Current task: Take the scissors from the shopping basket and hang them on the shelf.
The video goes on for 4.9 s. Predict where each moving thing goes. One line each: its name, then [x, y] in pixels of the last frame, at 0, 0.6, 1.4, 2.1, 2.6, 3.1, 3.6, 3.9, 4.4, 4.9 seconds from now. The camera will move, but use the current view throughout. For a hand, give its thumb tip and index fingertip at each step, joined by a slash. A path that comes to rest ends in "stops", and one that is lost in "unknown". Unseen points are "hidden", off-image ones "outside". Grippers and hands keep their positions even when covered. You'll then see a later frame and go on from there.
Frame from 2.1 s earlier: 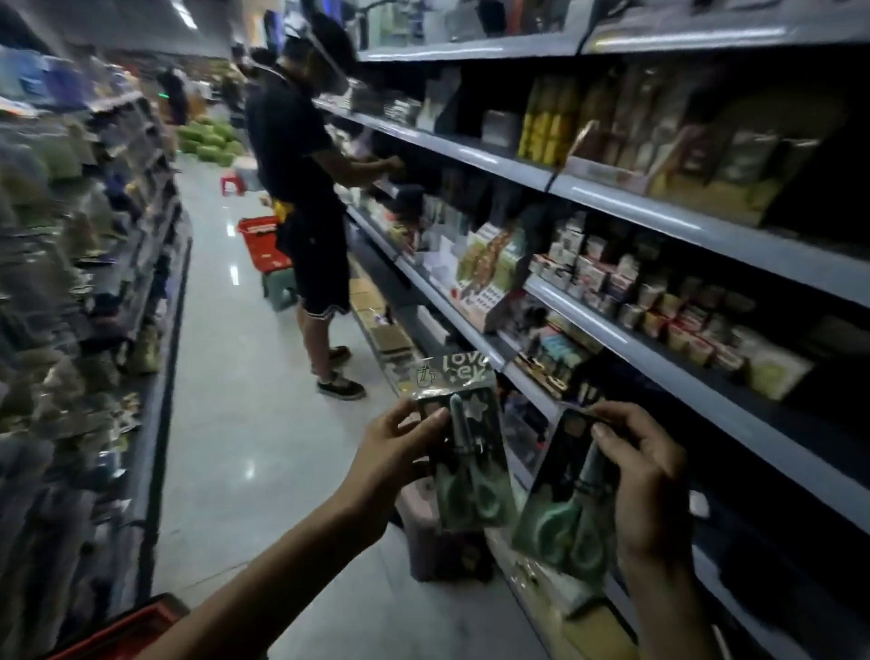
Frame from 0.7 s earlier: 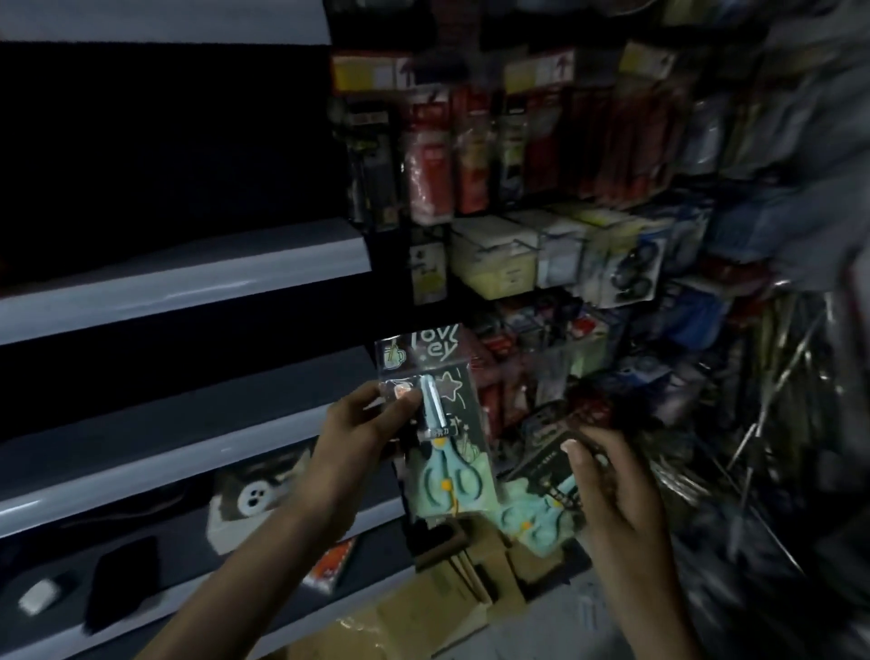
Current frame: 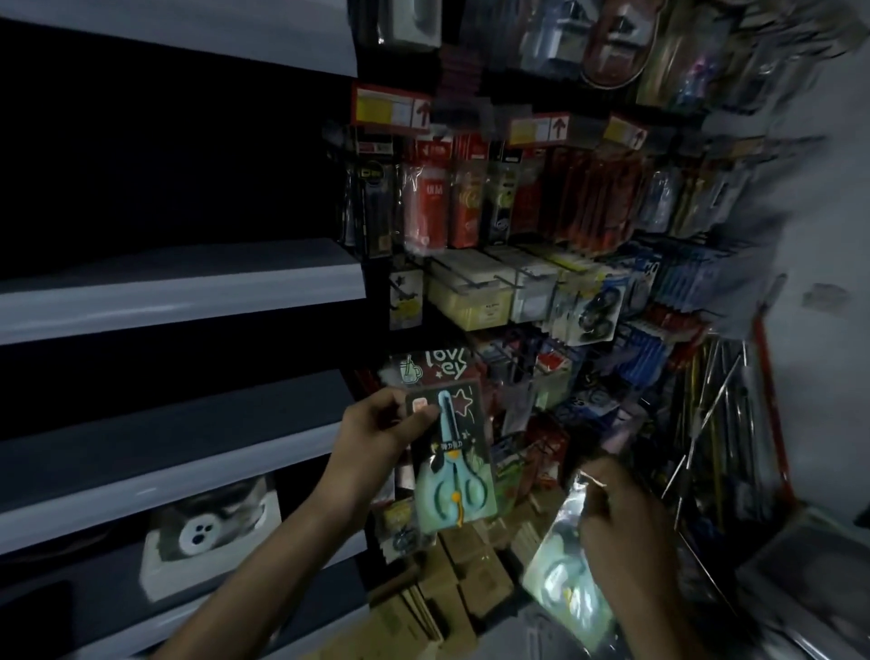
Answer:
packaged mint-green scissors: [447, 442] [497, 366] [511, 351] [481, 331] [474, 325] [480, 324] [479, 326] [478, 330] [473, 328] [452, 310]
packaged mint-green scissors: [574, 565] [549, 439] [535, 406] [496, 374] [490, 371] [493, 370] [504, 372] [508, 377] [513, 422] [478, 398]
clear plastic price-tag flap: hidden hidden [479, 296] [479, 276] [478, 275] [480, 280] [478, 293] stops
left hand: [430, 411]/[425, 418] [476, 361]/[460, 374] [480, 306]/[474, 315] [456, 297]/[462, 286] [457, 305]/[461, 287] [462, 308]/[463, 288] [443, 333]/[442, 320] [448, 350]/[444, 346] [446, 370]/[447, 371] [429, 346]/[432, 344]
right hand: [590, 494]/[576, 484] [508, 357]/[501, 354] [508, 334]/[509, 330] [485, 300]/[484, 308] [479, 298]/[477, 308] [480, 296]/[478, 311] [481, 298]/[488, 311] [482, 298]/[480, 309] [475, 356]/[484, 360] [453, 327]/[468, 330]

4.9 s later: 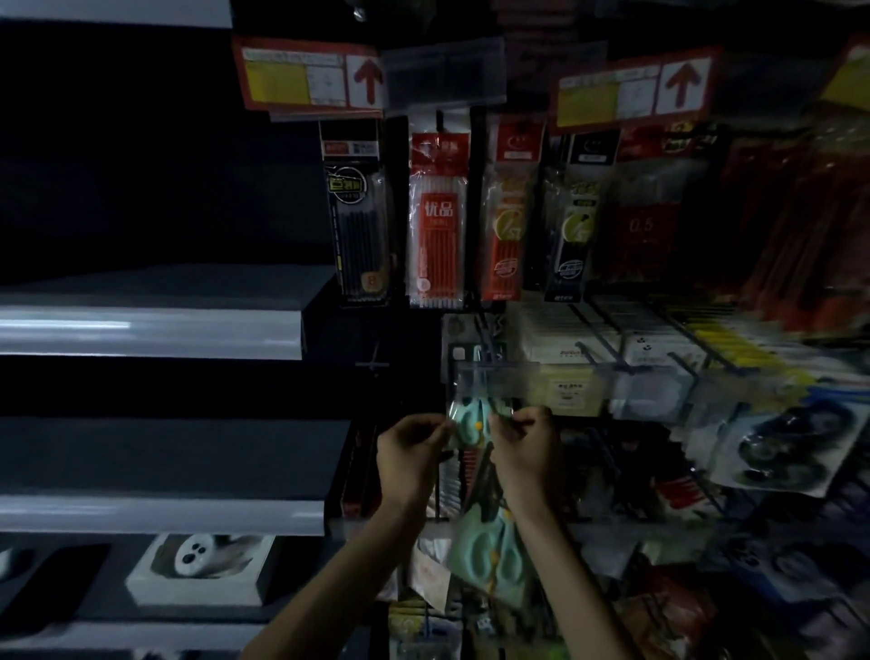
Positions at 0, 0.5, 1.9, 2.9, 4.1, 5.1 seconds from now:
packaged mint-green scissors: [477, 388] [469, 361] [469, 342] stops
packaged mint-green scissors: [492, 533] [476, 484] [505, 498] [494, 511] [533, 497] [493, 433]
clear plastic price-tag flap: [492, 380] [492, 380] [492, 380] [492, 380] [501, 382] [503, 354]
left hand: [448, 427]/[452, 426] [447, 419]/[451, 403] [470, 514]/[480, 502] [467, 480]/[475, 460] [478, 412]/[481, 396] [460, 393]/[471, 357]
right hand: [487, 409]/[508, 420] [489, 396]/[493, 400] [536, 413]/[522, 414] [526, 470]/[525, 454] [555, 470]/[560, 457] [519, 386]/[518, 381]

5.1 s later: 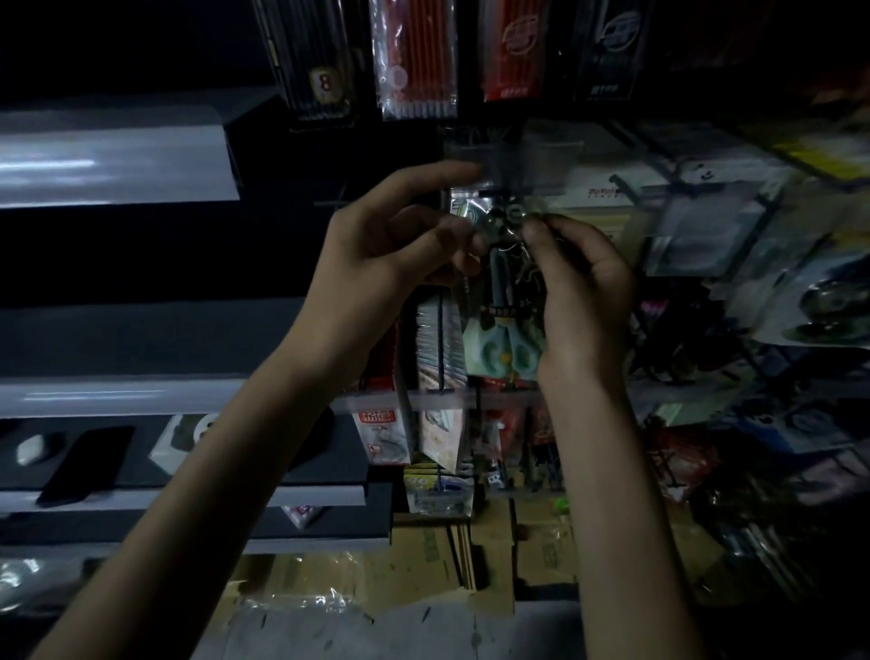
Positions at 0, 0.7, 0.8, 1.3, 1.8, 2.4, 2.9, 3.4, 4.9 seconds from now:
packaged mint-green scissors: [500, 288] [492, 281] [492, 283] [495, 294] [495, 294] [490, 285] [482, 255] [479, 225] hidden
clear plastic price-tag flap: [514, 167] [508, 204] [502, 206] [502, 206] [502, 206] [502, 206] [502, 206] [502, 206] hidden
left hand: [456, 233]/[469, 183] [453, 262]/[461, 230] [446, 279]/[453, 260] [458, 313]/[458, 298] [465, 325]/[457, 318] [448, 350]/[443, 316] [451, 313]/[454, 273] [460, 293]/[458, 270] unknown
right hand: [534, 229]/[534, 224] [523, 226]/[526, 226] [524, 225]/[525, 228] [531, 237]/[540, 227] [518, 315]/[546, 288] [509, 335]/[524, 319] [500, 292]/[509, 274] [477, 283]/[498, 259] outside

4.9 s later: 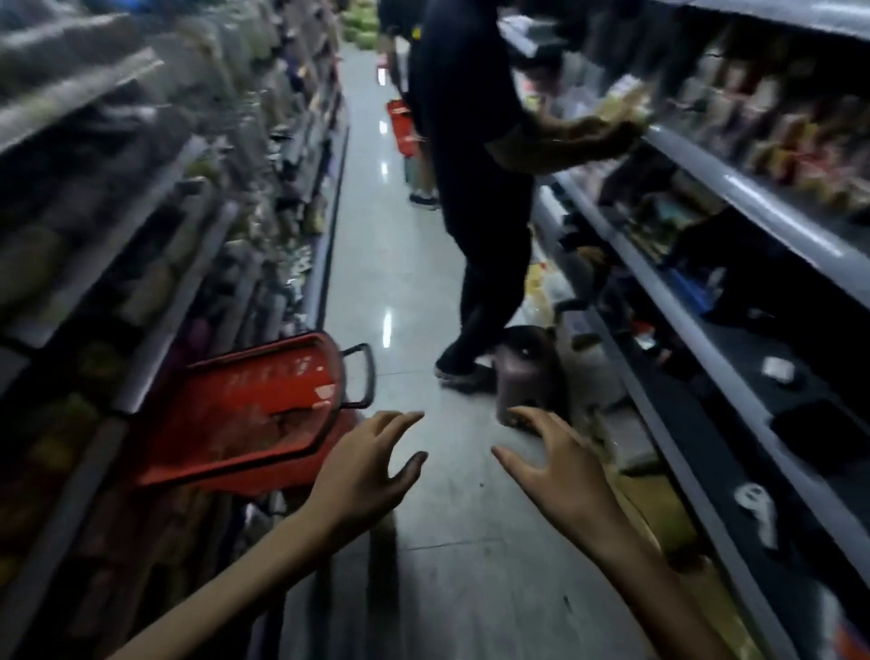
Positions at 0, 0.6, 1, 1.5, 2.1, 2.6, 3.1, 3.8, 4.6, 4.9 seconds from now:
packaged purple scissors: hidden hidden hidden hidden hidden [252, 413] [226, 312] [185, 252] [275, 220] [360, 204]
packaged purple scissors: hidden hidden hidden hidden hidden [279, 408] [265, 310] [291, 248] [338, 231] [403, 249]
left hand: [424, 455]/[422, 416] [242, 456]/[235, 446] [246, 449]/[235, 449] [249, 438]/[245, 442] [246, 443]/[250, 449] [247, 423]/[242, 425] [221, 320]/[223, 320] [161, 258]/[175, 249] [292, 228]/[288, 223] [363, 227]/[358, 216]
right hand: [493, 448]/[506, 410] [308, 416]/[306, 401] [291, 418]/[296, 410] [294, 453]/[294, 438] [309, 453]/[306, 445] [279, 406]/[282, 403] [269, 307]/[271, 309] [291, 235]/[317, 230] [348, 237]/[360, 240] [401, 261]/[412, 258]

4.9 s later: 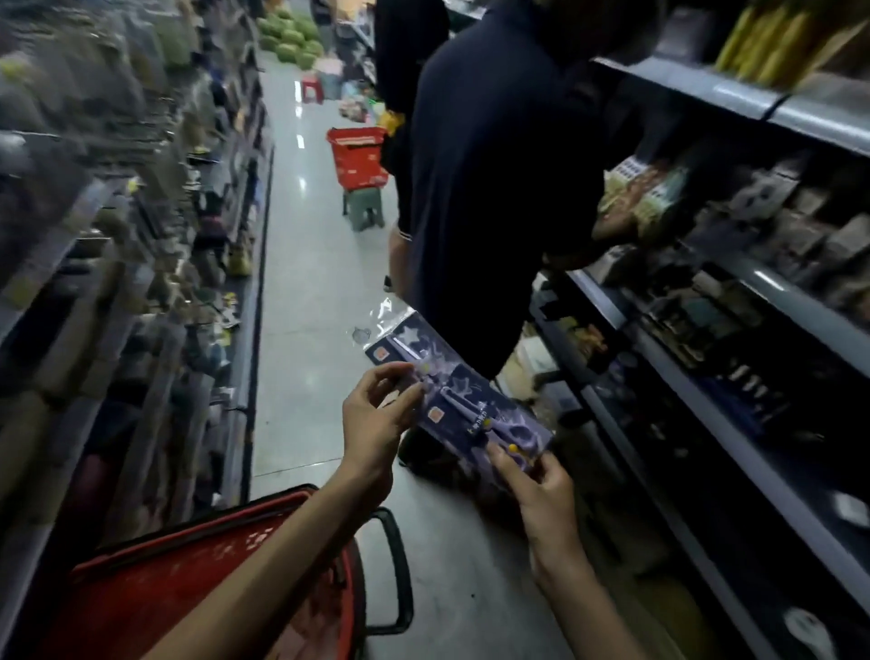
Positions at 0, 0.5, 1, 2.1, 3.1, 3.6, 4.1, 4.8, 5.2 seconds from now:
packaged purple scissors: [415, 354] [652, 411] outside hidden hidden hidden hidden hidden hidden
packaged purple scissors: [487, 425] [664, 535] outside hidden hidden hidden hidden hidden hidden
left hand: [421, 390]/[412, 373] [637, 444]/[613, 390] outside unknown
right hand: [492, 450]/[500, 438] [742, 556]/[771, 547] outside unknown

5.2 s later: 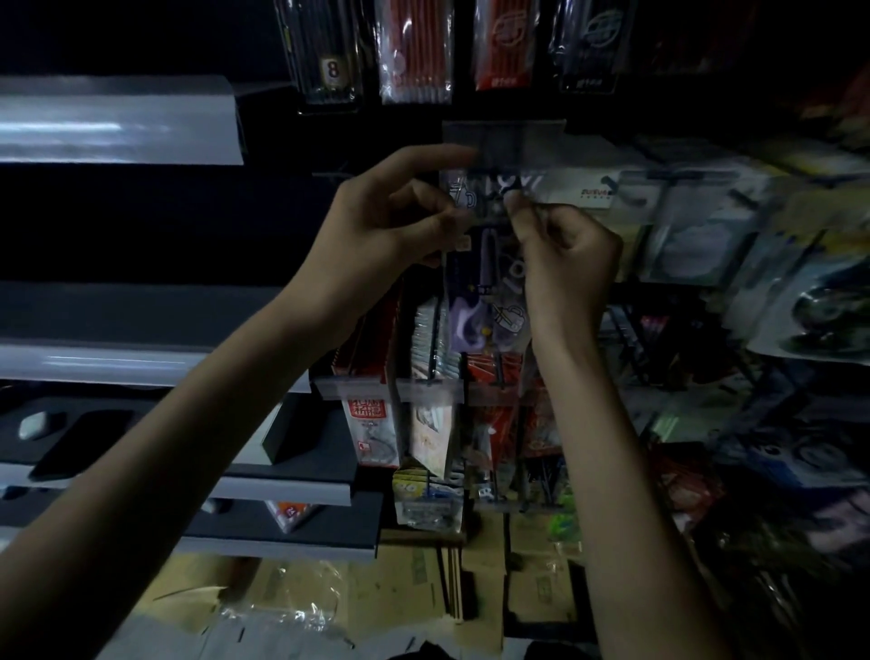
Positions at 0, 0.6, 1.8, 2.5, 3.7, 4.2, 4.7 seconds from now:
packaged purple scissors: [483, 265] [479, 267] [479, 267] [474, 230] [476, 194] stops
packaged purple scissors: [515, 302] [514, 304] [527, 400] [509, 353] [508, 314] [528, 386] [551, 368]
clear plastic price-tag flap: [504, 144] [500, 152] [489, 196] stops
left hand: [461, 220]/[469, 164] [454, 234]/[462, 179] [457, 314]/[452, 320] [447, 287]/[437, 280] [446, 294]/[446, 261] [496, 333]/[508, 332] [493, 421]/[528, 400]
right hand: [515, 195]/[528, 253] [510, 197]/[505, 231] [500, 320]/[500, 324] [494, 275]/[511, 281] [478, 261]/[497, 263] [582, 251]/[565, 275] [612, 334]/[614, 323]

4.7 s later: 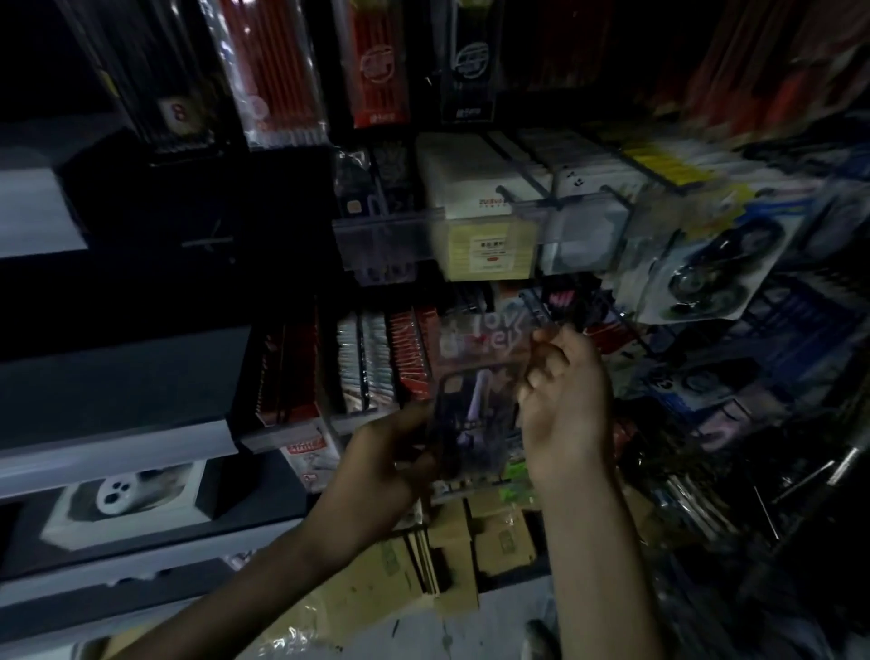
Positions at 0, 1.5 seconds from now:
left hand: [434, 447]/[462, 421] [378, 279]/[379, 265]
right hand: [527, 343]/[527, 343] [485, 352]/[487, 341]

